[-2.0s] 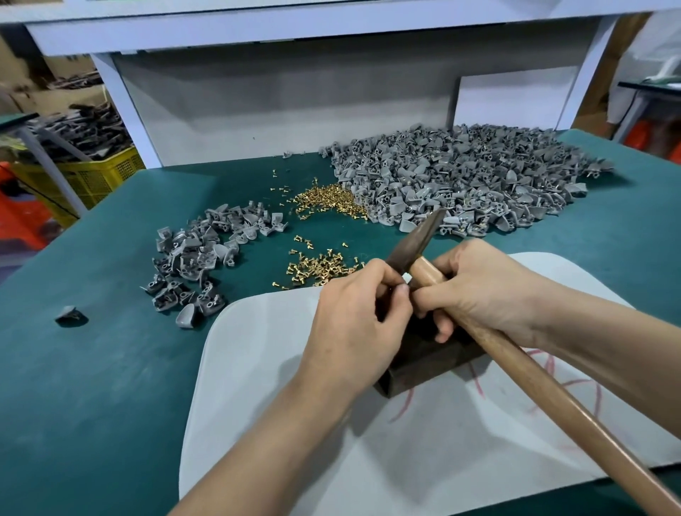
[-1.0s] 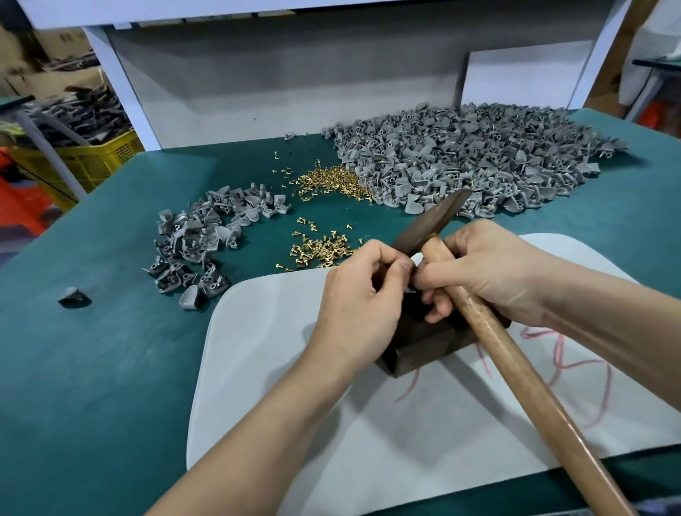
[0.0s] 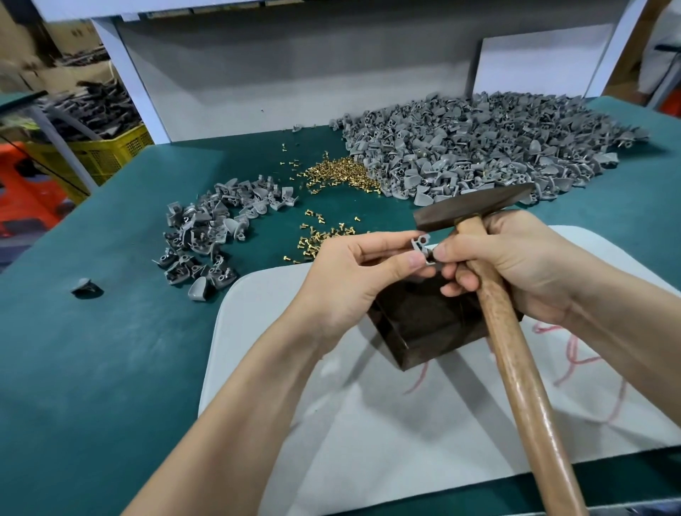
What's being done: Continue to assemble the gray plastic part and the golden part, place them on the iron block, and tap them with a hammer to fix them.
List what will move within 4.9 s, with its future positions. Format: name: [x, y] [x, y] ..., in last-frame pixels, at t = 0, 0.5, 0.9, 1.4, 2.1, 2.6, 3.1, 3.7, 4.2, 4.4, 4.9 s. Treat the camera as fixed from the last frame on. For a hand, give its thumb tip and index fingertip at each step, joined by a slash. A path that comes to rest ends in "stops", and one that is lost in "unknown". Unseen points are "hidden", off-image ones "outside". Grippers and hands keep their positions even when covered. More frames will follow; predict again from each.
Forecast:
wooden-handled hammer: [498, 311] [502, 313] [502, 314] [500, 312] [500, 313] [518, 305] [518, 307] [514, 307] [510, 308] [511, 308] [582, 290]
gray plastic clip: [425, 250] [426, 252] [426, 256] [427, 255] [427, 255] [421, 240] [425, 241] [426, 243] [427, 247] [427, 248] [434, 264]
small golden rivet: hidden hidden hidden hidden hidden [426, 239] [430, 242] [433, 247] [432, 251] [432, 252] [434, 262]
left hand: [419, 261]/[428, 239] [420, 264]/[430, 240] [422, 267]/[435, 244] [423, 265]/[432, 238] [423, 269]/[429, 246] [421, 249]/[423, 230] [421, 251]/[427, 233] [423, 259]/[429, 232] [428, 266]/[433, 242] [427, 267]/[431, 242] [424, 272]/[417, 267]
right hand: [426, 256]/[442, 264] [426, 261]/[443, 268] [424, 263]/[442, 270] [425, 262]/[442, 268] [421, 263]/[441, 273] [452, 215]/[434, 242] [433, 238]/[449, 252] [430, 251]/[435, 255] [429, 253]/[442, 260] [427, 255]/[443, 262] [480, 209]/[485, 248]

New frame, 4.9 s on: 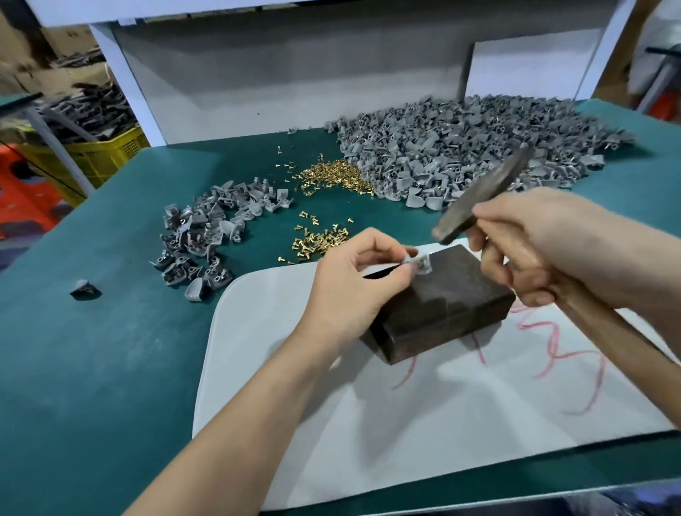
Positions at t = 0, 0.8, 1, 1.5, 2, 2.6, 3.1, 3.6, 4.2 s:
wooden-handled hammer: [559, 287] [547, 291] [548, 289] [530, 313] [544, 304] [534, 294] [530, 298] [508, 281] [512, 273]
gray plastic clip: [421, 264] [422, 279] [422, 279] [421, 280] [416, 276] [416, 277] [419, 280] [427, 270] [425, 266]
small golden rivet: [421, 262] [421, 277] [419, 277] [417, 275] [415, 274] [415, 275] [420, 271] [425, 268] [422, 264]
left hand: [413, 272]/[405, 267] [410, 282]/[407, 281] [408, 281]/[404, 281] [409, 283]/[402, 286] [405, 282]/[398, 286] [408, 284]/[405, 285] [405, 281]/[403, 284] [416, 274]/[417, 282] [412, 270]/[407, 271]
right hand: [464, 212]/[469, 248] [431, 228]/[458, 260] [436, 222]/[459, 257] [432, 220]/[455, 258] [443, 219]/[466, 256] [428, 219]/[455, 254] [425, 220]/[448, 253] [430, 242]/[433, 248] [456, 215]/[457, 220]

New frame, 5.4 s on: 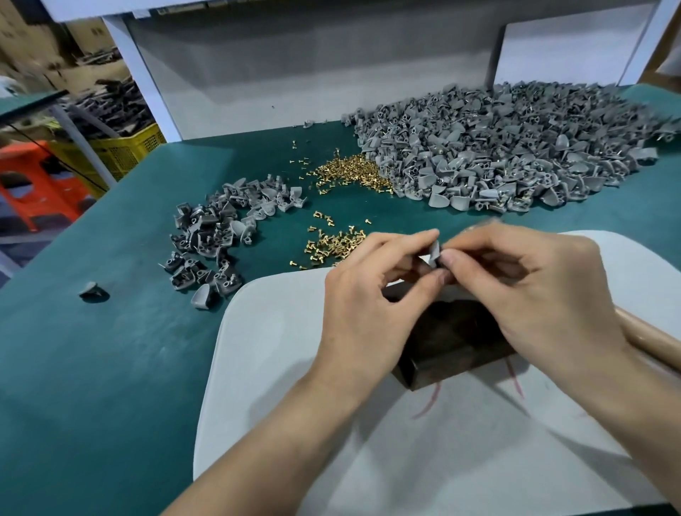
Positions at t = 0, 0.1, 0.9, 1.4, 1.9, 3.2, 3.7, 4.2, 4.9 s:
gray plastic clip: [435, 254] [431, 256] [425, 267] [445, 263] [451, 261] [452, 268] [452, 263] [453, 261] [440, 273]
small golden rivet: hidden hidden hidden [448, 259] [454, 260] [457, 264] [459, 262] [463, 262] [444, 267]
left hand: [443, 271]/[437, 228] [440, 270]/[438, 234] [434, 279]/[430, 258] [439, 263]/[447, 252] [442, 277]/[454, 247] [444, 280]/[457, 258] [441, 276]/[454, 252] [440, 273]/[451, 255] [431, 276]/[442, 269]
right hand: [440, 250]/[438, 258] [440, 255]/[435, 254] [432, 262]/[432, 268] [458, 265]/[446, 270] [450, 260]/[453, 273] [448, 264]/[456, 281] [469, 250]/[457, 273] [467, 249]/[460, 244] [471, 258]/[469, 254]

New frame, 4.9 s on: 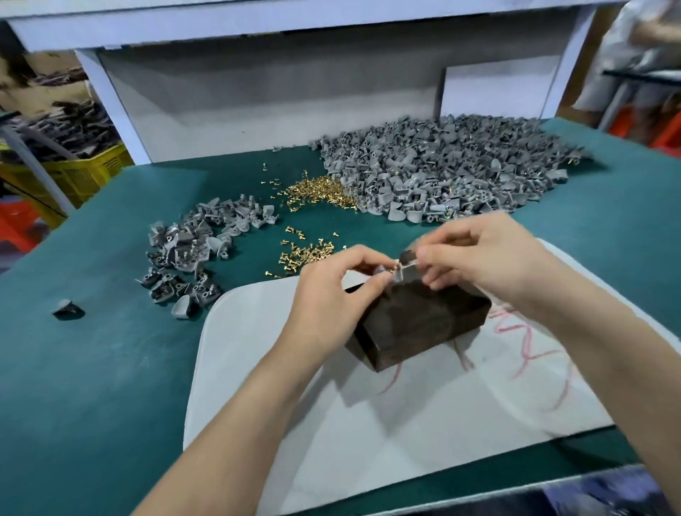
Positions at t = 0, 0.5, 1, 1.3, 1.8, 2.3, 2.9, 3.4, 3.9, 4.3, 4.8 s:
wooden-handled hammer: [490, 300] [522, 288] [533, 290] [548, 278] [523, 304] [508, 311] [514, 298] [527, 302] [506, 339] [504, 324] [502, 300]
gray plastic clip: [396, 272] [396, 283] stops
small golden rivet: [399, 267] [393, 279] stops
left hand: [388, 275]/[397, 268] [383, 284]/[385, 281] stops
right hand: [420, 258]/[418, 255] [482, 277]/[490, 280] [417, 223]/[426, 216] [446, 204]/[458, 225] [427, 243]/[452, 249] [408, 247]/[417, 263] [406, 223]/[409, 240] [415, 223]/[426, 251] [407, 241]/[422, 269] [405, 231]/[427, 258] [402, 226]/[423, 255]

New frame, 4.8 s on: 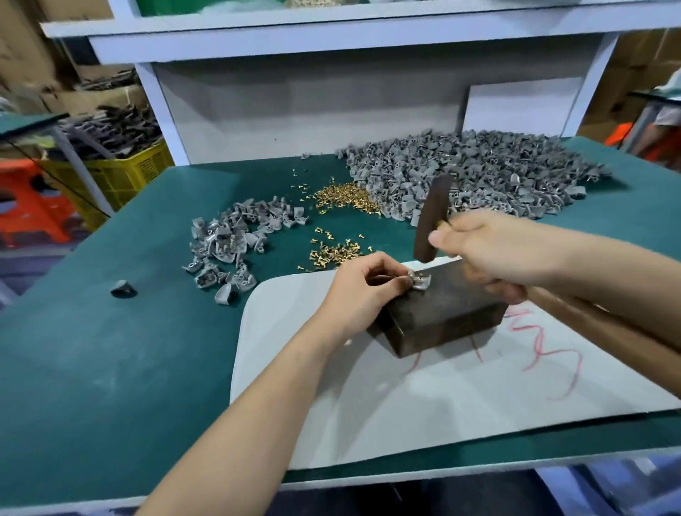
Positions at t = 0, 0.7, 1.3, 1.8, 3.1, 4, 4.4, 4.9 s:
wooden-handled hammer: [516, 285] [510, 283] [522, 291] [522, 306] [517, 320] stops
gray plastic clip: [420, 281] [423, 265] [418, 264] hidden hidden hidden hidden hidden
small golden rivet: [418, 279] [423, 267] [418, 265] hidden hidden hidden hidden hidden
left hand: [410, 279]/[409, 279] [402, 268]/[412, 265] [404, 270]/[409, 265] [432, 181]/[423, 165] [300, 250]/[305, 252] [423, 243]/[433, 241] [427, 248]/[438, 229] [435, 252]/[433, 237]
right hand: [428, 228]/[447, 254] [462, 235]/[463, 258] [465, 245]/[481, 275] [467, 252]/[486, 275] [471, 231]/[493, 261] [450, 239]/[452, 239] [443, 247]/[445, 245] [446, 242]/[451, 244]

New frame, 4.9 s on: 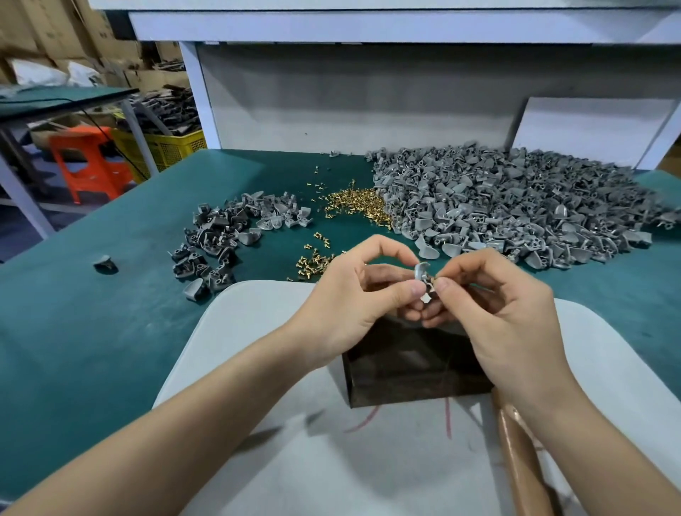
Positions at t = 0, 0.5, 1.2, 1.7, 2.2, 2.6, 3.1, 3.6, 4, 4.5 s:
gray plastic clip: [424, 281] [433, 286] [442, 292] [427, 269] [427, 274] [426, 278] [425, 280] [427, 283] [424, 276] [425, 278]
left hand: [419, 288]/[418, 270] [427, 293]/[425, 286] [435, 299]/[439, 274] [422, 285]/[429, 255] [425, 293]/[429, 261] [428, 300]/[423, 271] [423, 303]/[423, 279] [425, 306]/[425, 284] [419, 296]/[422, 274] [422, 299]/[421, 276]
right hand: [434, 278]/[438, 283] [431, 282]/[438, 282] [441, 276]/[441, 276] [434, 277]/[436, 278] [433, 276]/[434, 282] [431, 280]/[432, 287] [429, 285]/[433, 292] [431, 285]/[435, 293] [451, 278]/[434, 280] [433, 287]/[435, 286]

